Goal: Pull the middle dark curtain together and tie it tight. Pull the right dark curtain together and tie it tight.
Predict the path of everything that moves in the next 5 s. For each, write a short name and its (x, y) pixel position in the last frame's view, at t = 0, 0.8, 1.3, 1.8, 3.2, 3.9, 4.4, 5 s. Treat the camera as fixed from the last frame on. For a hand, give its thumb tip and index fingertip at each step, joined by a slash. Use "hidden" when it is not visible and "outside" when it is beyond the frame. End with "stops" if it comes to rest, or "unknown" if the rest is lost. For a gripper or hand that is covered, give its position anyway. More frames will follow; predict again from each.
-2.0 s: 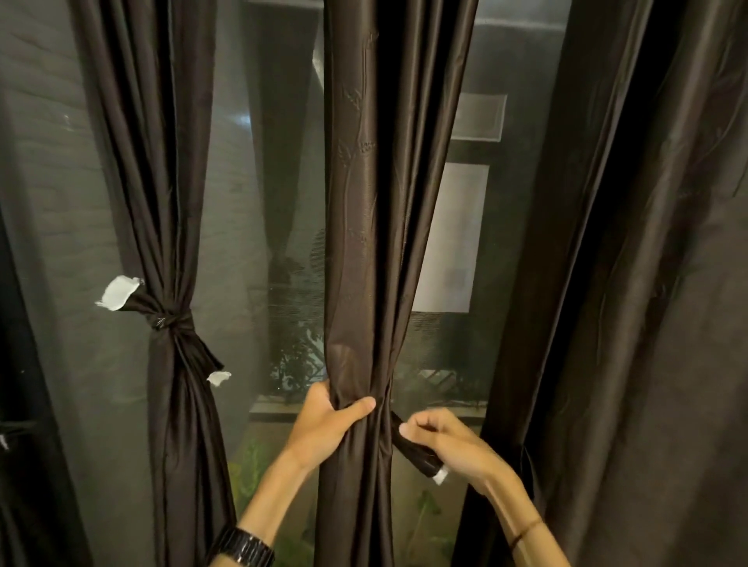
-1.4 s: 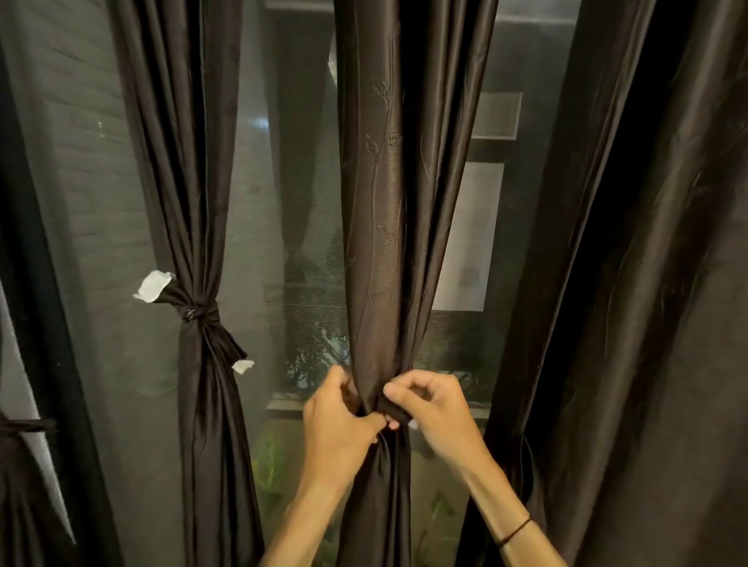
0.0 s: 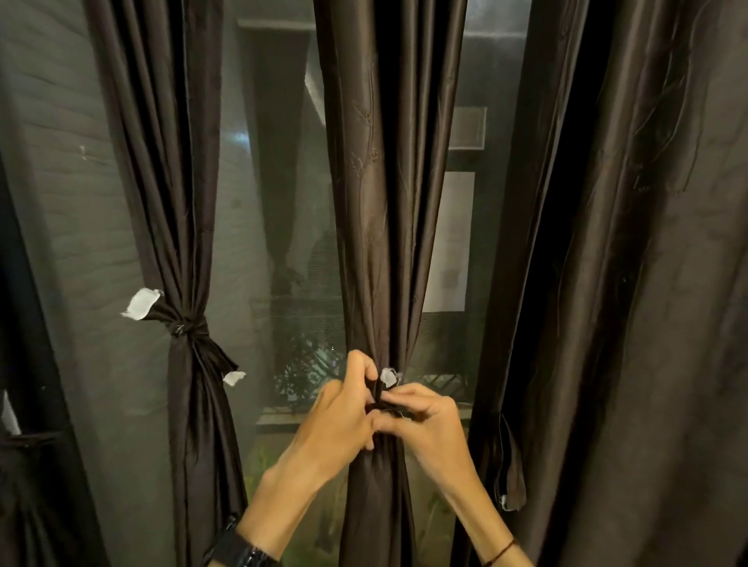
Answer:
dark brown curtain: (383, 251) (394, 264) (380, 253) (384, 256) (405, 23) stops
dark brown curtain: (619, 292) (619, 292) (619, 292) (619, 292) (619, 292) outside outside outside
left hand: (377, 412)/(376, 380) (385, 431)/(384, 398) (366, 420)/(377, 404) (346, 386)/(342, 375) (659, 42)/outside (655, 6)/outside outside outside
right hand: (372, 420)/(374, 393) (398, 423)/(381, 428) (390, 431)/(392, 417) (405, 421)/(407, 420) (480, 300)/(470, 242) (675, 42)/outside (638, 31)/(614, 16) outside

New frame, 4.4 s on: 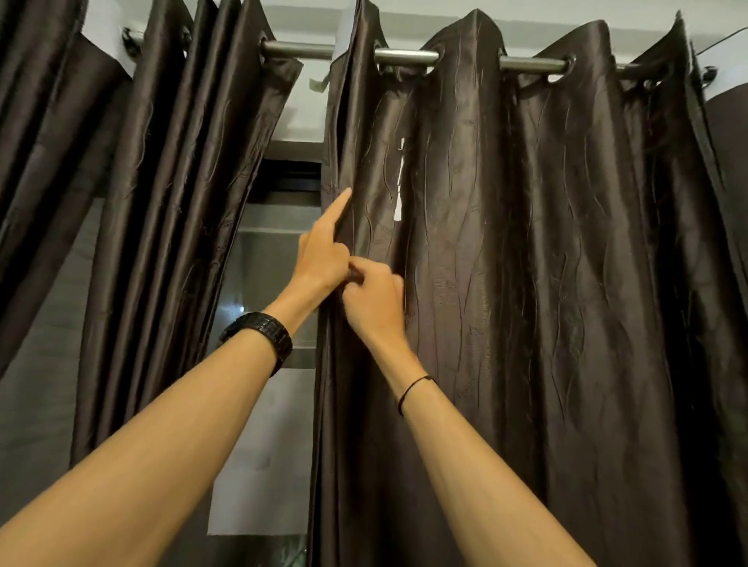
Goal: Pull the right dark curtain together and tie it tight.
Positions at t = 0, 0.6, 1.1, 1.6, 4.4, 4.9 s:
dark brown curtain: (503, 316) (490, 308) (499, 294) (401, 297) (381, 529) (397, 529)
left hand: (334, 252)/(347, 189) (394, 229)/(384, 197) (379, 206)/(372, 221) (296, 215)/(283, 228) outside outside
right hand: (355, 285)/(332, 275) (432, 245)/(417, 248) (388, 236)/(391, 224) (457, 205)/(526, 207) outside outside

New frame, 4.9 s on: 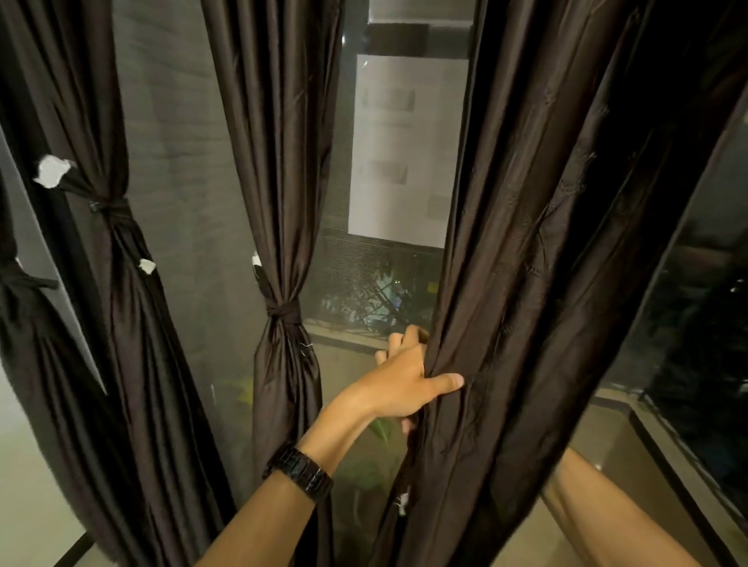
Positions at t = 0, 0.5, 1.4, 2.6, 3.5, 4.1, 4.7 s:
dark brown curtain: (549, 257) (537, 268) (537, 258) (537, 277) (535, 286) (528, 264) (502, 290)
left hand: (461, 370)/(458, 357) (440, 383)/(429, 384) (479, 431)/(482, 440) (477, 423)/(483, 436) (496, 390)/(470, 438) (487, 397)/(479, 426) (456, 408)/(439, 420)
right hand: (503, 433)/(503, 432) (512, 384)/(508, 383) (498, 440)/(512, 472) (516, 450)/(493, 414) (506, 419)/(509, 418) (509, 415)/(514, 424) (484, 438)/(508, 426)

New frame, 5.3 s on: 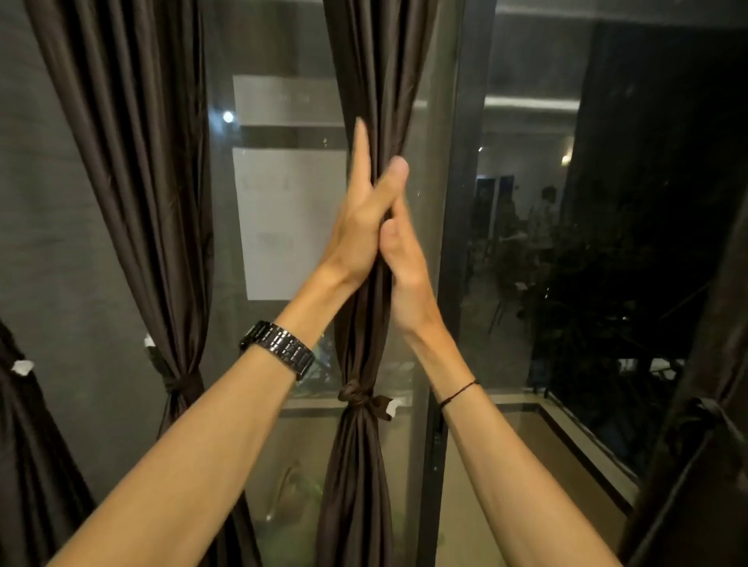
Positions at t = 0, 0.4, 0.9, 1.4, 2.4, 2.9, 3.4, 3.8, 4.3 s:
dark brown curtain: (374, 234) (439, 77) outside stops
dark curtain with white top band: (707, 409) (707, 409) (707, 409) outside outside outside outside outside outside
left hand: (408, 163)/(361, 125) (460, 124)/(394, 80) outside outside outside outside outside outside outside
right hand: (383, 214)/(395, 180) (455, 166)/(459, 134) outside outside outside outside outside outside outside

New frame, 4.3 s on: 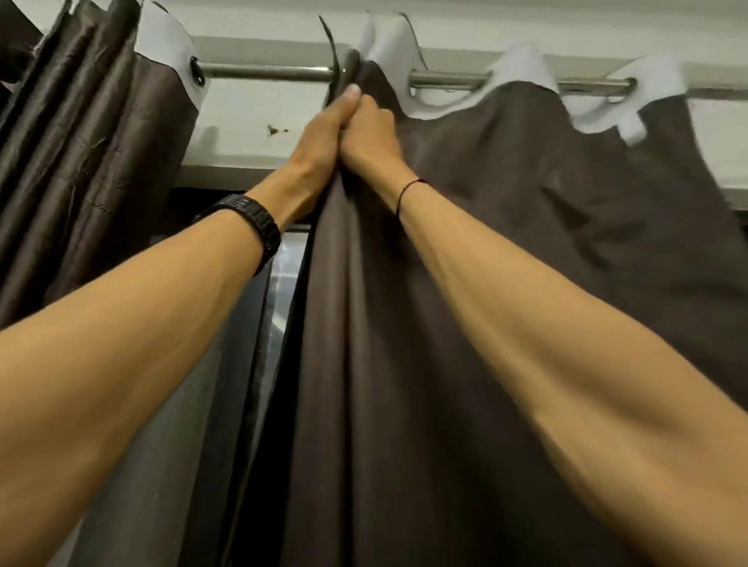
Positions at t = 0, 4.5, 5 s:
dark curtain with white top band: (456, 327) outside outside
left hand: (351, 103)/(378, 131) outside unknown

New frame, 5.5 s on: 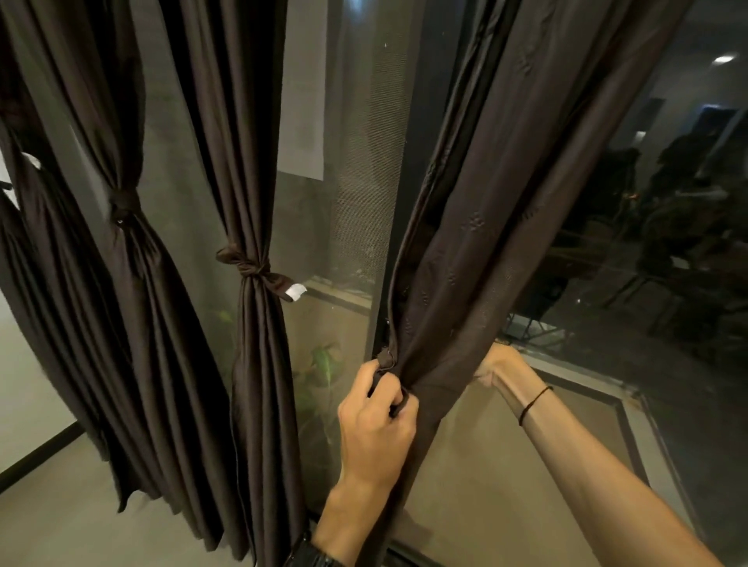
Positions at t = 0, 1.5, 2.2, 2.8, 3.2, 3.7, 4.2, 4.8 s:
dark curtain with white top band: (485, 240) (535, 334) (530, 287) (520, 280) (521, 277) (520, 262) (503, 253) (555, 208)
left hand: (395, 394)/(389, 406) (545, 419)/(547, 415) (538, 437)/(490, 367) (517, 421)/(482, 344) (448, 396)/(466, 361) (467, 356)/(470, 377) (415, 355)/(413, 338) (527, 310)/(503, 250)
right hand: (449, 339)/(438, 332) (571, 421)/(574, 417) (518, 389)/(506, 380) (491, 413)/(490, 402) (481, 413)/(463, 412) (486, 385)/(490, 402) (511, 430)/(514, 432) (494, 342)/(533, 292)

